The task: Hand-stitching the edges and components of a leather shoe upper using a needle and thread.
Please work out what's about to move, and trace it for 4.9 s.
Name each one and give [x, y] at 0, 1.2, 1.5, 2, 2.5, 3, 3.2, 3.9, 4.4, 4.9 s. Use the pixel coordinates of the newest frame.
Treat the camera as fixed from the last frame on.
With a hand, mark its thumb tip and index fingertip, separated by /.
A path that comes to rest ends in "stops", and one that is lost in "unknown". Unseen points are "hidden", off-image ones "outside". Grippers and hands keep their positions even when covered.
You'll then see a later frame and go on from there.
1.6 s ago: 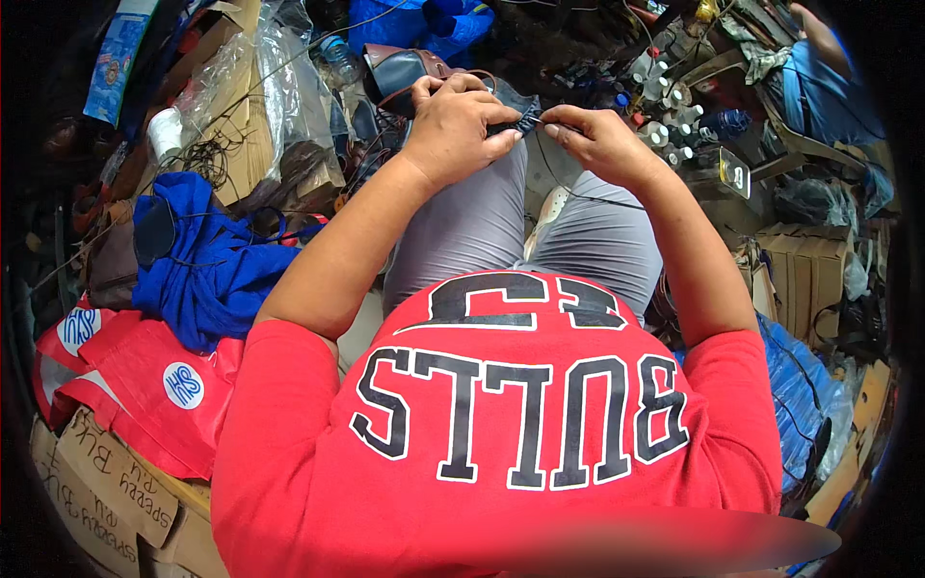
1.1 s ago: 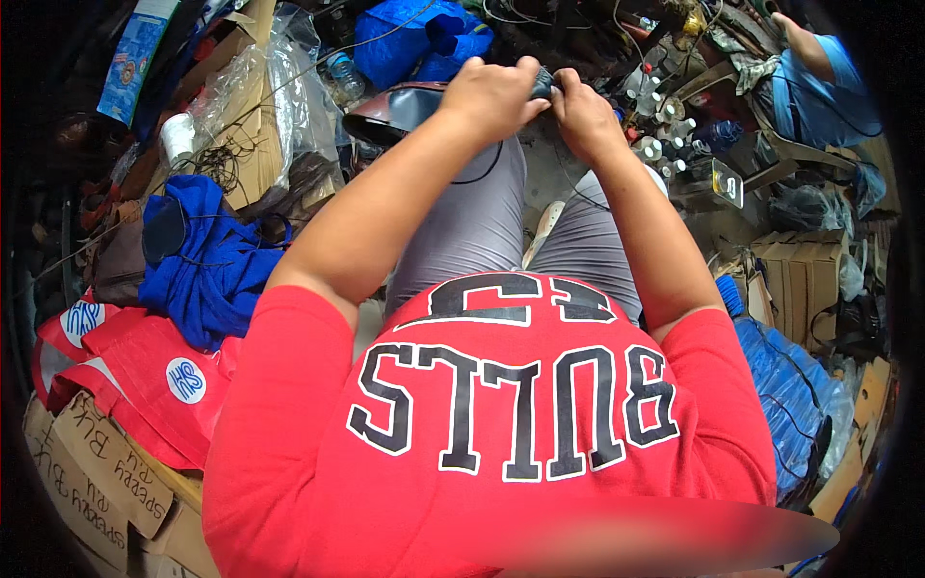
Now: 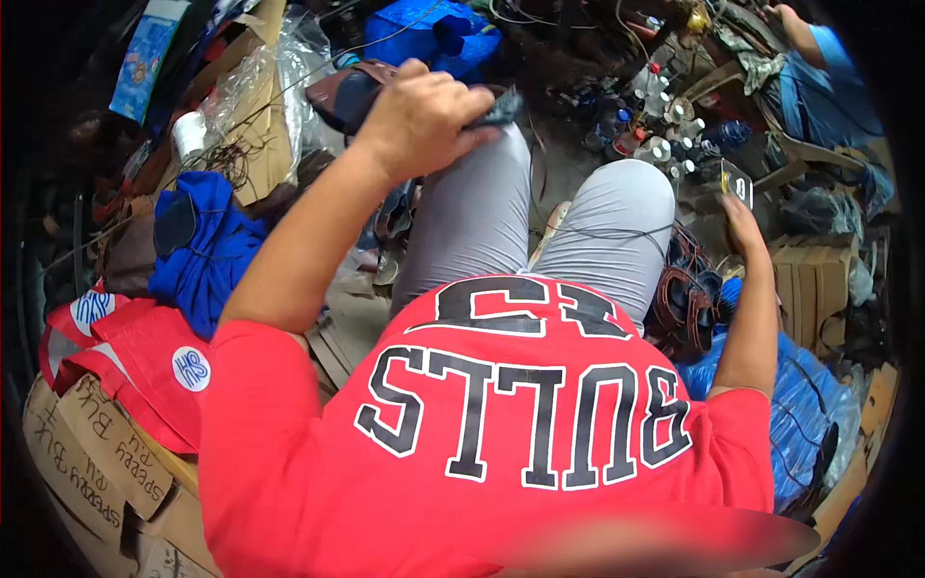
brown and navy leather shoe upper: [376, 98] [451, 116] [440, 109] [452, 103] [422, 164] [242, 166] [404, 89] [454, 96] [450, 94] [434, 96]
black-handled stitching awl: hidden [566, 160] [563, 157] hidden hidden hidden [695, 167] [567, 161] [561, 159] [555, 118]
black stitching thread: [607, 233] [569, 218] [567, 218] [574, 196] [646, 177] [612, 192] [592, 248] [569, 230] [567, 229] [575, 228]
left hand: [488, 134]/[484, 101] [515, 171]/[518, 143] [516, 170]/[519, 144] [557, 103]/[552, 95] [586, 188]/[569, 180] [418, 116]/[394, 114] [486, 134]/[492, 120] [527, 167]/[519, 143] [524, 166]/[518, 143] [548, 117]/[526, 110]
right hand: [726, 202]/[722, 200] [552, 163]/[549, 153] [546, 162]/[544, 159] [560, 104]/[569, 98] [696, 136]/[705, 136] [763, 226]/[761, 235] [710, 183]/[702, 173] [555, 164]/[551, 162] [547, 160]/[544, 161] [554, 125]/[555, 109]

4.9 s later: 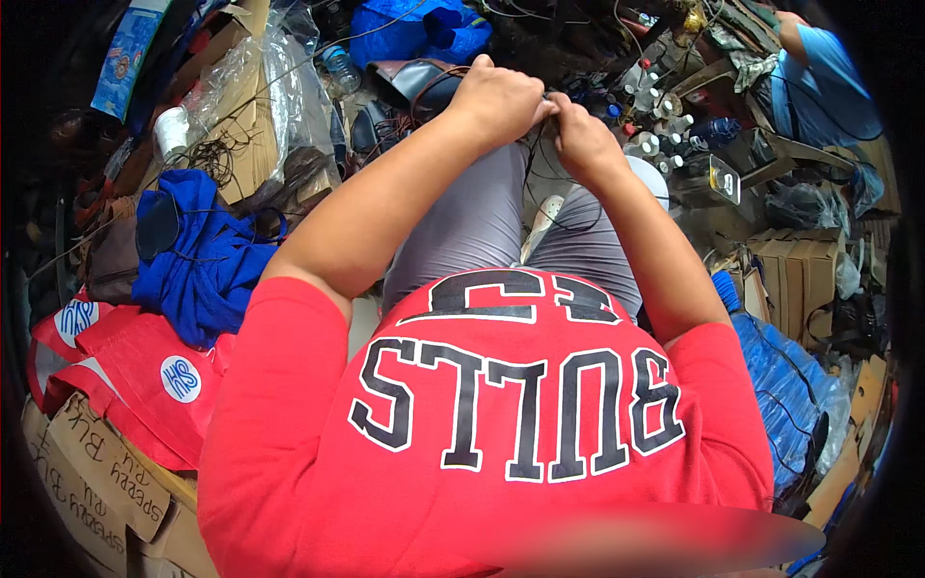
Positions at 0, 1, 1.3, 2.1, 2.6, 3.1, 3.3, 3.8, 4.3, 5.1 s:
brown and navy leather shoe upper: [431, 87] [368, 184] [403, 256] [443, 93] [441, 95] [437, 96] [434, 92] [409, 106] [474, 109] [402, 65]
black-handled stitching awl: [554, 113] [648, 97] [774, 214] [749, 279] [561, 161] [551, 158] [547, 153] [544, 103] [623, 76] [603, 120]
black stitching thread: [571, 224] hidden hidden [572, 157] hidden hidden hidden hidden hidden hidden
left hand: [547, 112]/[524, 104] [558, 197]/[526, 192] [401, 210]/[368, 213] [505, 150]/[499, 131] [508, 154]/[506, 134] [507, 152]/[502, 133] [507, 149]/[500, 131] [528, 103]/[513, 92] [595, 131]/[584, 126] [421, 79]/[379, 67]
right hand: [552, 120]/[553, 104] [661, 109]/[665, 100] [754, 213]/[756, 215] [753, 299]/[753, 288] [546, 171]/[540, 145] [536, 168]/[530, 146] [529, 161]/[525, 143] [544, 107]/[549, 94] [631, 78]/[632, 89] [736, 225]/[741, 235]

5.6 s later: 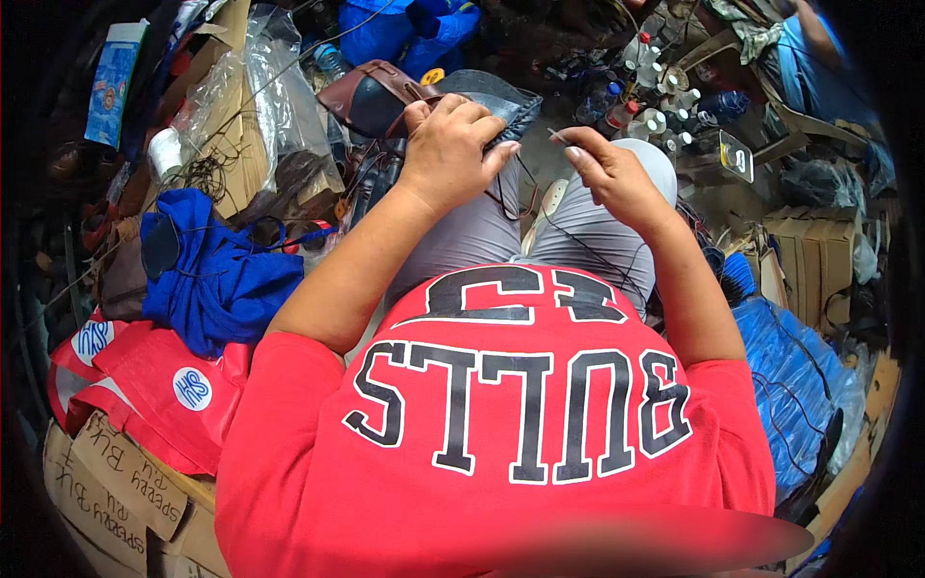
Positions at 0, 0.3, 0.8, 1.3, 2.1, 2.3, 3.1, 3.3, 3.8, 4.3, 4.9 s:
brown and navy leather shoe upper: [426, 101] [418, 102] [415, 102] [401, 97] [447, 107] [421, 167] [359, 102] [411, 108] [409, 103] [396, 99] [400, 115]
black-handled stitching awl: [575, 147] [546, 147] [538, 144] [532, 135] [589, 58] [684, 116] [722, 185] [637, 148] [541, 139] [532, 131] [534, 72]
black stitching thread: [585, 243] [571, 235] [568, 234] [562, 236] [584, 237] [606, 251] [577, 240] [571, 247] [558, 238] [553, 233] [560, 228]
left hand: [510, 150]/[499, 123] [505, 150]/[494, 129] [502, 150]/[496, 130] [502, 135]/[488, 118] [566, 125]/[558, 122] [591, 199]/[566, 186] [458, 96]/[442, 85] [497, 136]/[489, 117] [499, 147]/[496, 124] [498, 136]/[491, 116] [527, 91]/[502, 83]
right hand: [571, 152]/[562, 142] [538, 152]/[533, 141] [531, 147]/[529, 139] [513, 142]/[516, 138] [592, 71]/[597, 66] [681, 121]/[692, 115] [714, 184]/[713, 183] [633, 153]/[619, 145] [531, 145]/[530, 136] [516, 138]/[517, 127] [527, 82]/[535, 67]

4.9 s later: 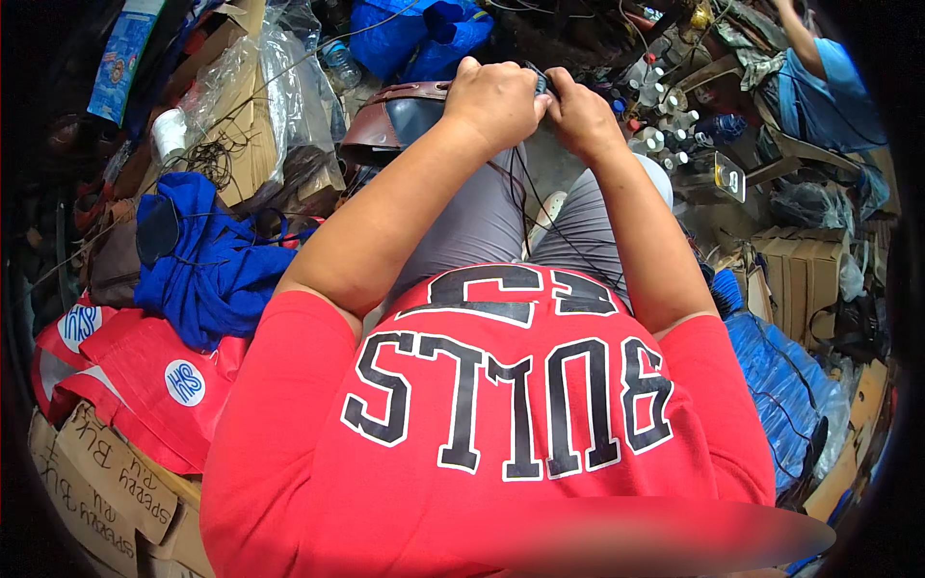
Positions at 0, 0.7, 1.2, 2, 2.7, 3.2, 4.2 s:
brown and navy leather shoe upper: [419, 116] [382, 192] [331, 113] [428, 112] [430, 105] [431, 108] [403, 94]
black-handled stitching awl: [551, 87] [687, 123] [710, 177] [558, 137] [560, 160] [558, 158] [560, 75]
black stitching thread: [564, 238] [622, 218] [593, 209] [639, 236] [655, 294] [660, 285] [651, 219]
left hand: [545, 104]/[521, 94] [545, 218]/[520, 200] [447, 121]/[443, 103] [491, 161]/[501, 150] [495, 175]/[508, 163] [499, 175]/[507, 166] [529, 120]/[518, 103]
right hand: [544, 95]/[551, 82] [681, 120]/[691, 115] [709, 178]/[705, 180] [536, 127]/[540, 111] [551, 171]/[544, 153] [551, 166]/[541, 156] [572, 76]/[561, 51]

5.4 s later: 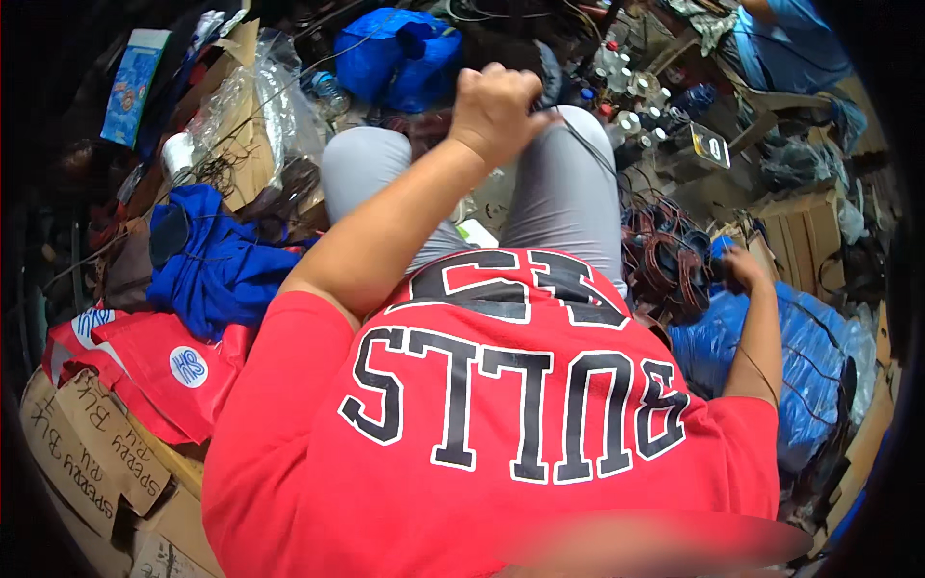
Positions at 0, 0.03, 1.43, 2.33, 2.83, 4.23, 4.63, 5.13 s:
brown and navy leather shoe upper: [541, 79] [560, 94] [532, 134] [567, 147] [569, 144] [498, 102] [536, 126] [524, 128]
black-handled stitching awl: hidden hidden [359, 85] [506, 25] hidden hidden hidden hidden
black stitching thread: [607, 166] [609, 173] hidden [741, 257] [741, 257] [757, 347] [592, 235] [581, 222]
left hand: [553, 120]/[529, 97] [563, 138]/[541, 112] [367, 98]/[351, 86] [525, 56]/[515, 50] [525, 52]/[531, 39] [514, 89]/[506, 65] [543, 156]/[561, 146] [544, 171]/[563, 153]
right hand: [714, 260]/[714, 263] [715, 254]/[715, 253] [551, 96]/[546, 81] [606, 145]/[611, 156] [606, 146]/[614, 155] [743, 317]/[746, 320] [721, 228]/[725, 205] [602, 157]/[619, 147]

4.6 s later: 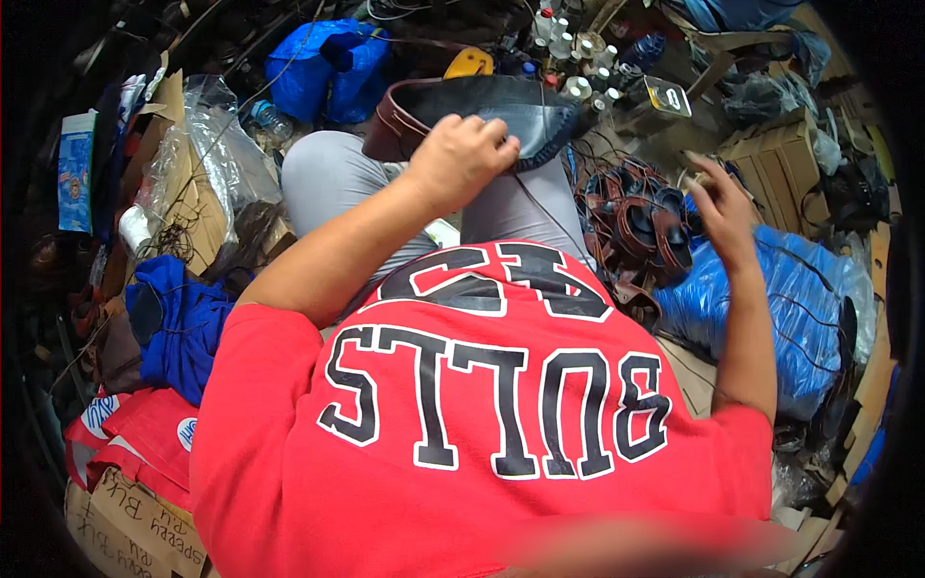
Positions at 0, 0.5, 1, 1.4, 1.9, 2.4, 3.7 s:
brown and navy leather shoe upper: [477, 118] [465, 122] [465, 120] [488, 149] [468, 156] [485, 140] [437, 162]
black stitching thread: [556, 220] [540, 214] [530, 197] [532, 211] [439, 95] [400, 137] [281, 253]
left hand: [487, 151]/[505, 136] [492, 166]/[509, 143] [442, 166]/[470, 133] [486, 137]/[493, 121] [384, 50]/[390, 35] [72, 142]/[91, 95] [328, 180]/[316, 187]
right hand: [692, 190]/[694, 164] [553, 137]/[570, 122] [511, 114]/[534, 123] [511, 125]/[521, 125] [520, 127]/[537, 129] [520, 136]/[526, 113] [648, 123]/[623, 154]

